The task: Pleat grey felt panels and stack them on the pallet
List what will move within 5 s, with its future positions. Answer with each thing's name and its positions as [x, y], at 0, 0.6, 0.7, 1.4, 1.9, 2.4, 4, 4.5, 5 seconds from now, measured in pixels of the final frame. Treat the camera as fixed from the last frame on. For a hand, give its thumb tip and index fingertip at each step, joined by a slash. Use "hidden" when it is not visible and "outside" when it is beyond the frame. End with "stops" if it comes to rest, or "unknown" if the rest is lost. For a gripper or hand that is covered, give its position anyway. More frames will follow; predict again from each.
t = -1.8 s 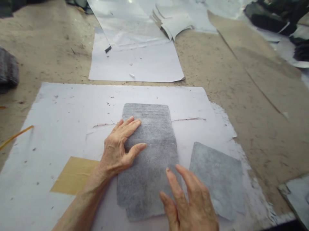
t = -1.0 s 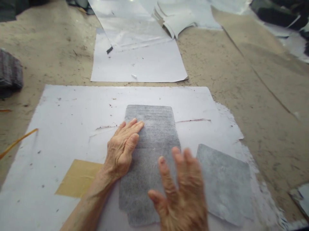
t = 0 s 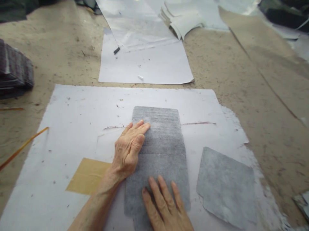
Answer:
thin bunch of grey felt panels: [157, 191] [157, 191] [157, 191] [165, 200] [165, 193] [164, 193] [166, 189] [181, 186] [252, 220]
left hand: [141, 135]/[150, 126] [145, 140]/[149, 127] [147, 146]/[149, 131] [149, 158]/[155, 148] [136, 156]/[125, 169] [135, 156]/[125, 169] unknown
right hand: [139, 223]/[142, 187] [171, 187]/[169, 173] [178, 169]/[178, 156] [185, 168]/[181, 173] [183, 159]/[188, 170] [182, 157]/[189, 171] [182, 160]/[182, 161] [204, 187]/[198, 187] [283, 206]/[283, 224]

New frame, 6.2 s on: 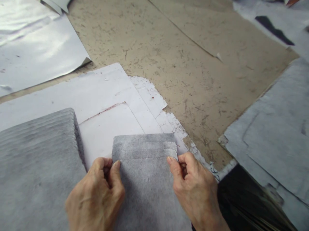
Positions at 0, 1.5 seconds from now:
thin bunch of grey felt panels: [147, 194] [152, 198]
left hand: [116, 164]/[110, 169] [123, 183]/[107, 163]
right hand: [173, 157]/[177, 168] [161, 150]/[167, 140]

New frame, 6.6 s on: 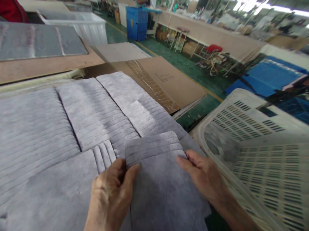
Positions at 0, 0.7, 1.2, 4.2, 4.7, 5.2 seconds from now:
thin bunch of grey felt panels: [164, 191] [163, 169] [161, 168] hidden hidden hidden
single grey felt panel: [152, 138] [160, 125] [158, 125] hidden hidden hidden
right hand: [180, 156]/[189, 169] [179, 142]/[184, 152] [178, 141]/[184, 145] unknown

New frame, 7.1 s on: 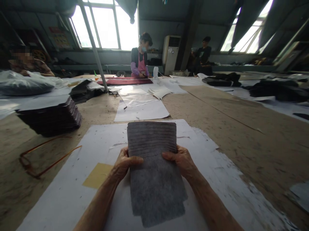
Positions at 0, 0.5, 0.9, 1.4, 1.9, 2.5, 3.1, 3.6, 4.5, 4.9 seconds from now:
thick fanned stack of grey felt panels: [155, 172] [154, 172] [155, 172] [157, 171] [156, 182] [154, 181] [153, 184] [155, 189] [158, 197] [161, 200]
left hand: [143, 159]/[143, 150] [145, 149]/[144, 147] [148, 155]/[145, 149] [146, 156]/[143, 147] [139, 146]/[132, 139] [122, 136]/[136, 136] [123, 136]/[139, 137] [130, 138]/[141, 139] [135, 138]/[142, 139] [140, 140]/[142, 138]
right hand: [162, 154]/[162, 147] [162, 152]/[160, 145] [162, 152]/[159, 146] [163, 150]/[162, 146] [165, 148]/[175, 135] [142, 184]/[143, 159] [138, 207]/[138, 177] [141, 210]/[143, 180] [165, 167]/[168, 151] [171, 164]/[178, 156]

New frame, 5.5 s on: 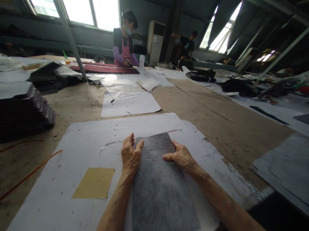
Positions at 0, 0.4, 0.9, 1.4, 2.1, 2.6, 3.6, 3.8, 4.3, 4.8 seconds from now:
thick fanned stack of grey felt panels: [160, 183] [155, 169] [158, 170] [158, 171] [159, 173] [159, 172] [156, 172] [157, 168] stops
left hand: [141, 140]/[134, 133] [142, 141]/[139, 137] [141, 141]/[138, 136] [143, 143]/[141, 138] [142, 142]/[138, 136] [142, 142]/[136, 137] [146, 147]/[138, 136] [147, 149]/[139, 137] [151, 141]/[145, 132] [158, 143]/[152, 132]
right hand: [164, 155]/[162, 145] [159, 142]/[160, 135] [165, 143]/[164, 136] [166, 141]/[164, 134] [166, 140]/[165, 134] [167, 140]/[167, 136] [158, 145]/[158, 134] [159, 145]/[159, 135] [155, 128]/[156, 128] [152, 130]/[155, 129]

